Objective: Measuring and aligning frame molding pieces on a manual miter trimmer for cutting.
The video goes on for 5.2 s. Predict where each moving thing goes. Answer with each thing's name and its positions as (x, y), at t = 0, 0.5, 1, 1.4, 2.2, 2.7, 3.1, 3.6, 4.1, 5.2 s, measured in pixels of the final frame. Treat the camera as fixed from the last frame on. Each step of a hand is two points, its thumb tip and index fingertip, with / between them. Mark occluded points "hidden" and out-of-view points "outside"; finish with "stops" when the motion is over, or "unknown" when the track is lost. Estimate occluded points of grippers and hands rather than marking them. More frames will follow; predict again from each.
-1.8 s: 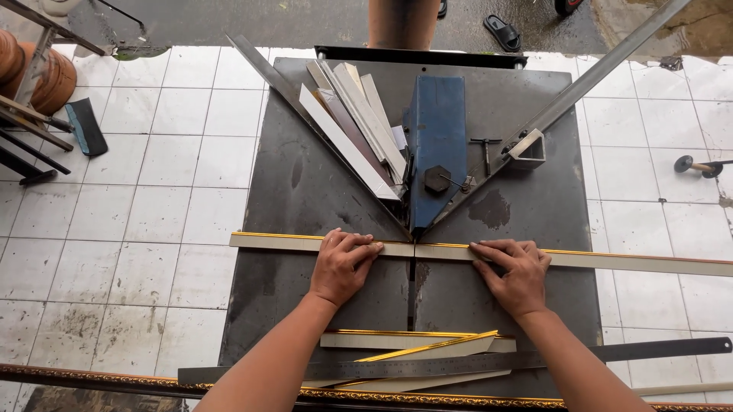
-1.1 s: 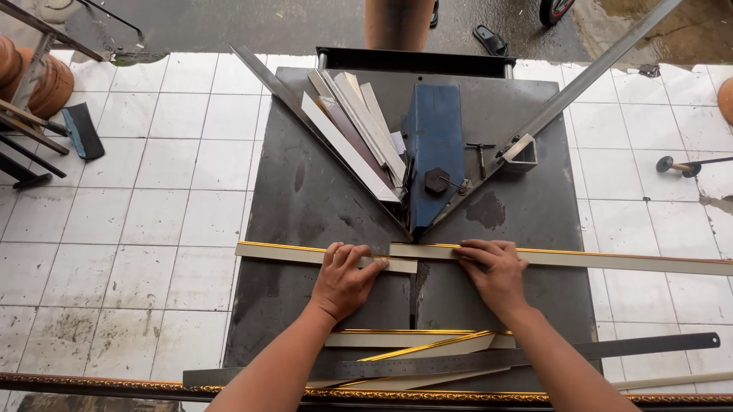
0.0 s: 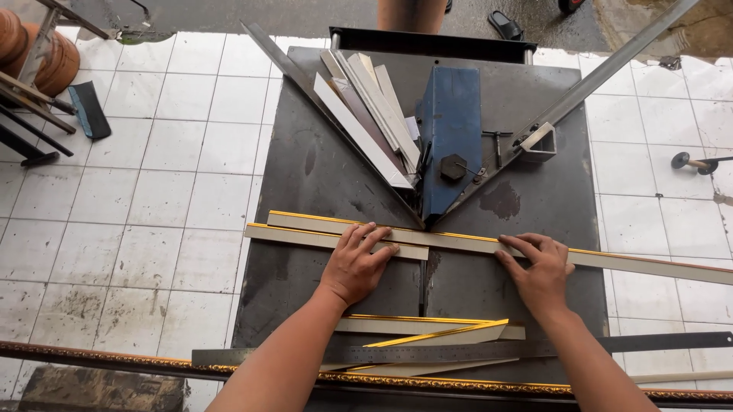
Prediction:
long gold-edged molding stock: (499, 246) (497, 246) (498, 246) (498, 247) (498, 244) (496, 244) (496, 244) (495, 242) (515, 250) (600, 259)
right hand: (502, 254)/(506, 240) (490, 249)/(488, 236) (489, 252)/(479, 236) (490, 250)/(482, 237) (491, 251)/(483, 239) stops

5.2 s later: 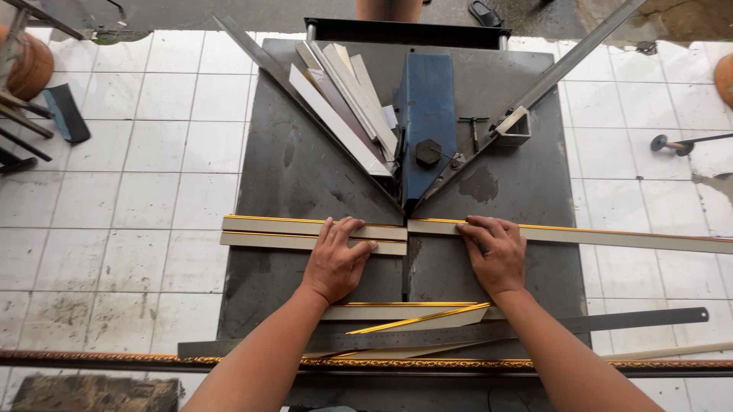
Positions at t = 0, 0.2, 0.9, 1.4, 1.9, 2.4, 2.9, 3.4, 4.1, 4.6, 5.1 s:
long gold-edged molding stock: (570, 236) (568, 238) (566, 239) (529, 245) (521, 246) (483, 241) (448, 234) (447, 232) stops
right hand: (466, 235)/(459, 229) (466, 235)/(459, 227) (479, 236)/(483, 228) (438, 245)/(431, 229) (485, 250)/(490, 234) (463, 252)/(464, 228) (445, 242)/(433, 229) (463, 239)/(454, 226) (464, 236)/(458, 223) (471, 237)/(463, 222) (471, 236)/(467, 220)

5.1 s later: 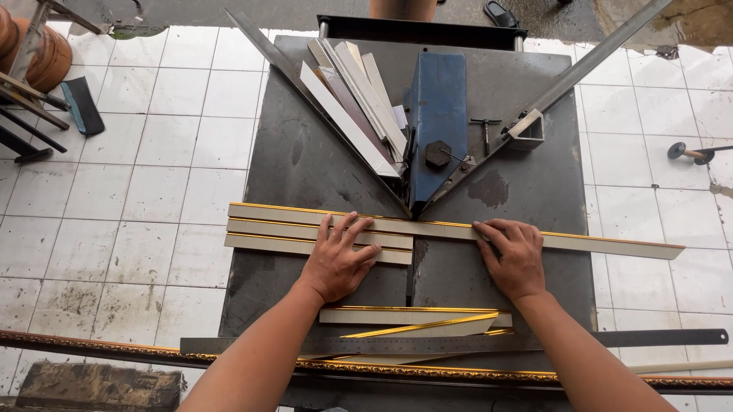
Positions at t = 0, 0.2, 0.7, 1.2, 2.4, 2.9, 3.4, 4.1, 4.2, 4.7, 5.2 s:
long gold-edged molding stock: (457, 231) (458, 231) (458, 231) (457, 229) (548, 221) (549, 227) (554, 235) (493, 233) (478, 230) (369, 216) (346, 216)
square-cut gold-edged molding piece: (318, 248) (318, 248) (318, 249) (318, 248) (321, 232) (319, 236) (313, 260) (312, 260) (312, 261) (313, 261) (315, 252)
square-cut gold-edged molding piece: (320, 233) (320, 233) (319, 234) (319, 233) (322, 218) (321, 220) (315, 246) (314, 246) (314, 245) (315, 245) (317, 237)
square-cut gold-edged molding piece: hidden hidden hidden hidden (323, 203) (322, 206) (316, 230) (315, 229) (315, 230) (316, 230) (318, 222)
left hand: (373, 262)/(377, 251) (373, 262)/(376, 251) (372, 261)/(376, 251) (372, 261)/(376, 250) (375, 243)/(375, 234) (374, 249)/(373, 238) (367, 274)/(368, 264) (366, 276)/(368, 267) (366, 275)/(368, 266) (366, 276)/(379, 252) (368, 275)/(381, 245)
right hand: (479, 241)/(475, 224) (478, 240)/(474, 226) (479, 239)/(476, 224) (478, 237)/(475, 226) (479, 222)/(476, 213) (481, 227)/(475, 213) (516, 237)/(511, 221) (525, 248)/(532, 226) (512, 243)/(517, 223) (482, 249)/(482, 225) (466, 234)/(460, 218)

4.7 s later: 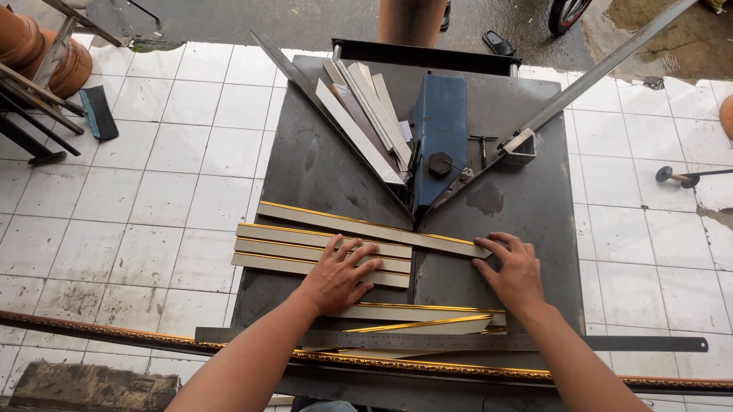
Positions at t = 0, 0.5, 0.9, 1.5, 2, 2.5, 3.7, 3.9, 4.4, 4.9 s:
long gold-edged molding stock: (374, 230) (353, 229) (354, 227) (354, 220) (360, 222) stops
long steel ruler: (451, 341) (451, 341) (451, 341) (451, 341) (451, 341) (451, 341) (447, 336) (453, 314) (432, 305) (434, 351)
mitered gold-edged molding piece: (418, 327) (418, 327) (418, 327) (418, 327) (418, 327) (418, 327) (396, 316) (401, 312) (400, 291) (398, 292)
mitered gold-edged molding piece: (417, 353) (417, 353) (417, 353) (417, 353) (417, 353) (417, 353) (412, 347) (418, 332) (425, 329) (425, 329)
left hand: (370, 285)/(383, 263) (372, 284)/(386, 256) (372, 281)/(385, 251) (372, 275)/(387, 242) (372, 275)/(388, 241) (372, 274)/(387, 240) (340, 340)/(339, 322) (328, 324)/(336, 296) (317, 310)/(320, 294) (280, 345)/(279, 335)
right hand: (478, 263)/(478, 241) (463, 249)/(458, 234) (462, 246)/(461, 229) (461, 243)/(463, 227) (467, 243)/(469, 227) (467, 242)/(470, 228) (453, 345)/(448, 316) (458, 322)/(452, 302) (474, 318)/(473, 302) (481, 351)/(479, 350)

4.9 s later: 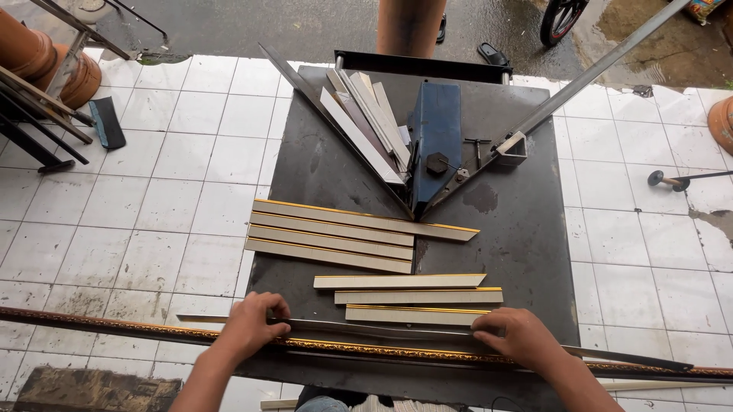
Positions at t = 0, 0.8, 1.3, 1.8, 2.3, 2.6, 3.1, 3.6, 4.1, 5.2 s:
left hand: (288, 330)/(287, 321) (357, 319)/(356, 282) (354, 269)/(351, 255) (341, 169)/(334, 140) (374, 203)/(368, 182) (382, 248)/(377, 220) (387, 264)/(383, 221) stops
right hand: (477, 335)/(475, 333) (448, 324)/(443, 283) (455, 271)/(456, 255) (479, 230)/(490, 221) (478, 234)/(488, 220) (464, 241)/(475, 217) (453, 242)/(458, 221) (457, 234)/(457, 217) stops

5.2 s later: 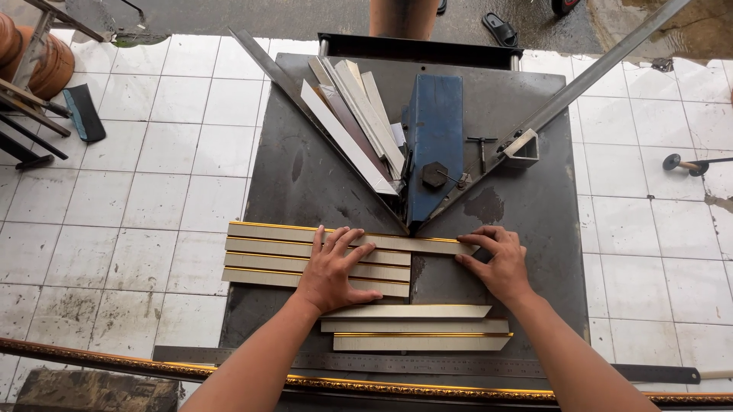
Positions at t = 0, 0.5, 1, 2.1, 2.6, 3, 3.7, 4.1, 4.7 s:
long gold-edged molding stock: (352, 239) (352, 239) (352, 239) (352, 239) (444, 208) (445, 235) (477, 258) (583, 288) (687, 273)
square-cut gold-edged molding piece: (315, 282) (317, 283) (315, 283) (316, 286) (318, 250) (317, 275) (310, 279) stops
square-cut gold-edged molding piece: (317, 267) (318, 267) (317, 266) (317, 269) (320, 233) (319, 258) (314, 264) stops
square-cut gold-edged molding piece: (318, 252) (319, 252) (318, 251) (319, 254) (321, 217) (320, 242) (317, 249) stops
square-cut gold-edged molding piece: hidden hidden hidden hidden (323, 201) (322, 226) (321, 233) stops
left hand: (381, 296)/(374, 249) (381, 300)/(375, 250) (381, 298)/(373, 251) (382, 296)/(375, 250) (383, 253)/(376, 210) (382, 285)/(376, 239) (385, 290)/(374, 248) (432, 319)/(403, 332) (588, 294)/(588, 264)
right hand: (459, 256)/(461, 239) (458, 255)/(461, 239) (459, 255)/(460, 239) (460, 254)/(461, 239) (457, 215)/(461, 202) (458, 244)/(461, 231) (483, 277)/(486, 273) (583, 294)/(561, 298) (702, 288)/(674, 293)

